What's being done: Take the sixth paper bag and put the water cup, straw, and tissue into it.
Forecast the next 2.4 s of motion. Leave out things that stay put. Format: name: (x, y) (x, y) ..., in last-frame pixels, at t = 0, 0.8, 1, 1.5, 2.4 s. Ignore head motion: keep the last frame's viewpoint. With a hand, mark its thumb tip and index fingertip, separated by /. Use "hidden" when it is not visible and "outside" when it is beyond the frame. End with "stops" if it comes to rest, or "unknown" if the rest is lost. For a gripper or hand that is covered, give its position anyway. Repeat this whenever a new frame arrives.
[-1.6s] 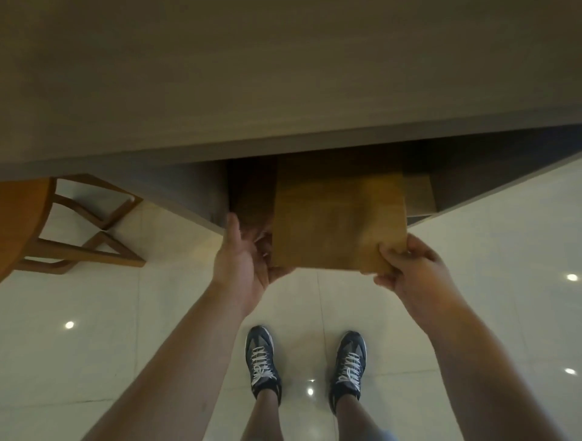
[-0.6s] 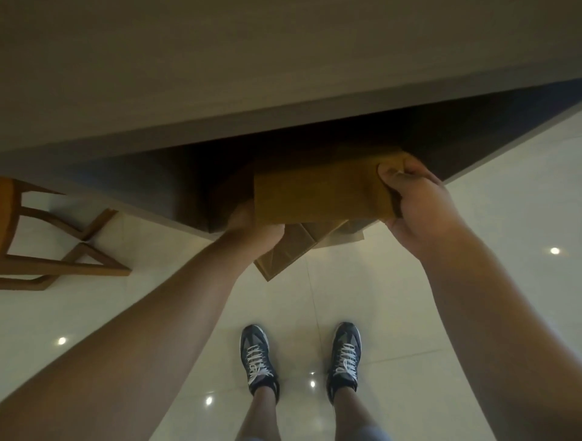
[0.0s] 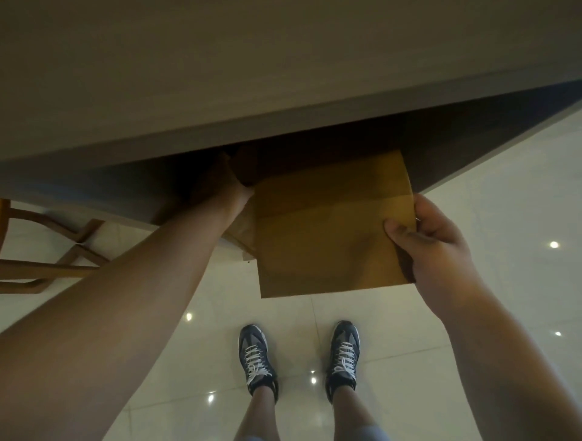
brown paper bag with handles: (332, 218) (345, 315) (357, 364) hidden hidden
stack of flat brown paper bags: (241, 223) (266, 178) (266, 178) hidden hidden
left hand: (248, 183)/(229, 157) (296, 254)/(295, 250) (333, 329)/(334, 319) unknown
right hand: (391, 220)/(382, 203) (402, 346)/(394, 334) (437, 366)/(450, 357) unknown

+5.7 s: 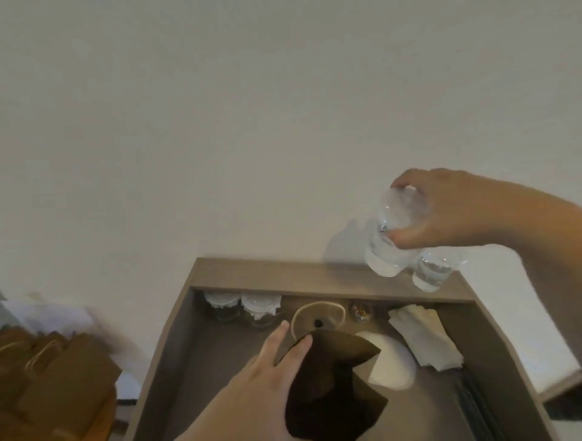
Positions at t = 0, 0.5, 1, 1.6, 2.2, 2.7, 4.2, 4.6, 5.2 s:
brown paper bag with handles: (332, 391) (308, 437) outside outside (278, 440) (291, 413) (298, 410) (318, 376) hidden
clear lidded water cup: (395, 232) (295, 362) (288, 401) (268, 412) (294, 402) (314, 394) stops
left hand: (323, 435)/(316, 333) outside/(309, 338) outside/(287, 330) (255, 424)/(280, 341) (252, 408)/(291, 337) (276, 405)/(290, 331) (294, 428)/(293, 319) (325, 407)/(319, 311) unknown
right hand: (378, 237)/(386, 186) (279, 418)/(282, 313) outside/(280, 355) outside/(274, 386) (301, 398)/(305, 394) (309, 359)/(301, 354) (305, 358)/(311, 341) (421, 336)/(417, 340) (414, 328)/(421, 326)

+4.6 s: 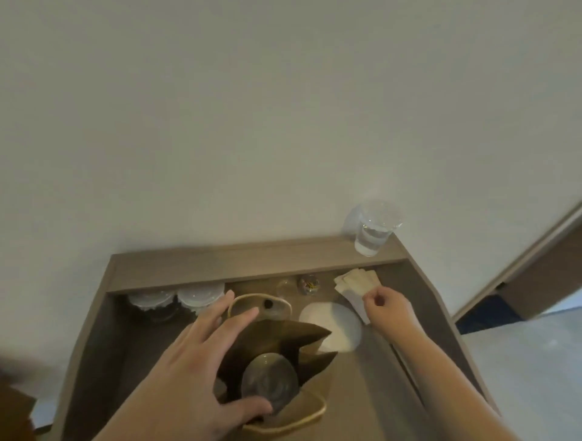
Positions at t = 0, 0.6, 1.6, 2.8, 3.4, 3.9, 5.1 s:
brown paper bag with handles: (273, 377) hidden outside (259, 399) (285, 400) (282, 407) (284, 383)
white tissue: (362, 293) (361, 293) (271, 414) (248, 401) hidden hidden hidden
right hand: (367, 300)/(364, 305) (358, 290)/(363, 287) (254, 365)/(266, 389) (310, 390)/(302, 369) (308, 364)/(302, 303) (299, 356)/(292, 358) (312, 280)/(315, 287)

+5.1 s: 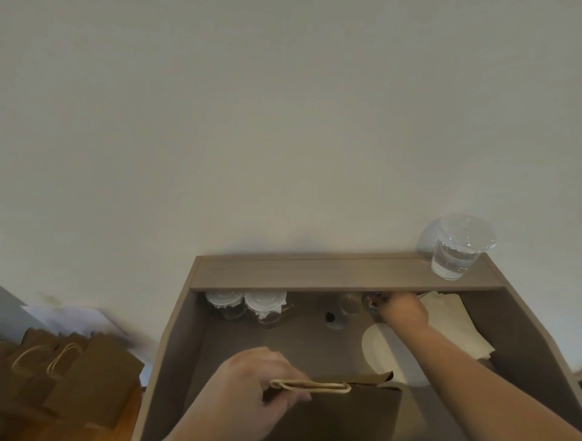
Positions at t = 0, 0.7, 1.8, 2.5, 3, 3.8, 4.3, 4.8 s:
brown paper bag with handles: (332, 411) (332, 417) outside outside outside outside stops
small red paper clip: hidden hidden outside (456, 307) (382, 347) (314, 384) (312, 383) (309, 382)
left hand: (312, 397)/(318, 385) (313, 397)/(315, 381) outside outside/(263, 334) (318, 387)/(313, 367) (316, 380)/(317, 376) (315, 376)/(321, 373) (310, 384)/(318, 378)
right hand: (378, 298)/(382, 306) (390, 310)/(386, 309) outside (457, 321)/(462, 330) (314, 368)/(318, 377) (318, 371)/(317, 377) (316, 372)/(316, 378) (317, 371)/(321, 374)

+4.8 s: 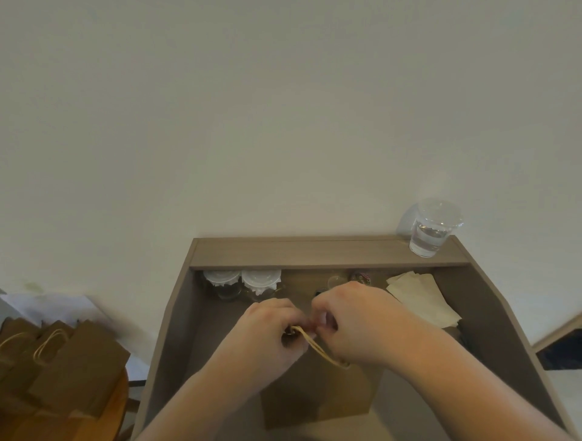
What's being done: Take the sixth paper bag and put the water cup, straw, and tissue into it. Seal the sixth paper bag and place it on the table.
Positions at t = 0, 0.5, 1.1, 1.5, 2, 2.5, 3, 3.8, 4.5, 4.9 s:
brown paper bag with handles: (318, 379) (318, 380) (327, 376) (352, 403) outside outside outside outside hidden hidden
small red paper clip: (312, 330) (317, 330) (323, 331) (327, 359) hidden hidden hidden hidden hidden hidden
left hand: (312, 333)/(318, 329) (308, 332)/(310, 326) (286, 340)/(293, 333) (282, 380)/(284, 371) outside outside outside outside outside outside
right hand: (319, 320)/(321, 324) (312, 332)/(317, 333) (360, 336)/(354, 330) (372, 348)/(373, 350) outside outside outside outside outside outside

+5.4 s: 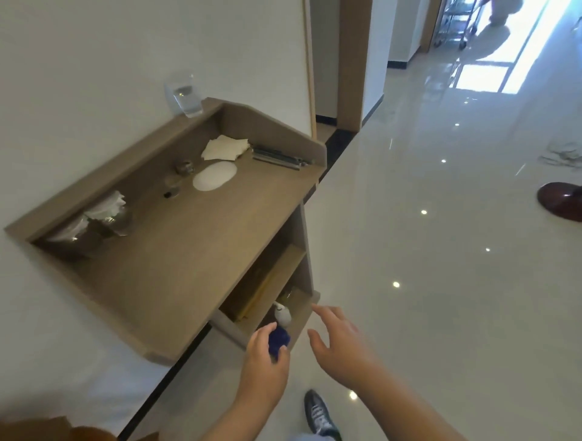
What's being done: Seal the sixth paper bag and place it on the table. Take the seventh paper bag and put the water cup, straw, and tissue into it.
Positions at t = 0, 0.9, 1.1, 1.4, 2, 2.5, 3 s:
brown paper bag with handles: hidden hidden hidden (244, 282) (246, 288) (276, 278) (318, 283)
left hand: (284, 344)/(276, 323) (285, 296)/(269, 287) (277, 293)/(265, 283) (268, 295)/(256, 292) (269, 294)/(261, 293) (273, 307)/(274, 300) (307, 288)/(301, 291)
right hand: (307, 330)/(310, 304) (293, 282)/(283, 275) (287, 280)/(276, 276) (277, 276)/(269, 265) (265, 275)/(264, 269) (290, 269)/(288, 261) (342, 278)/(339, 277)

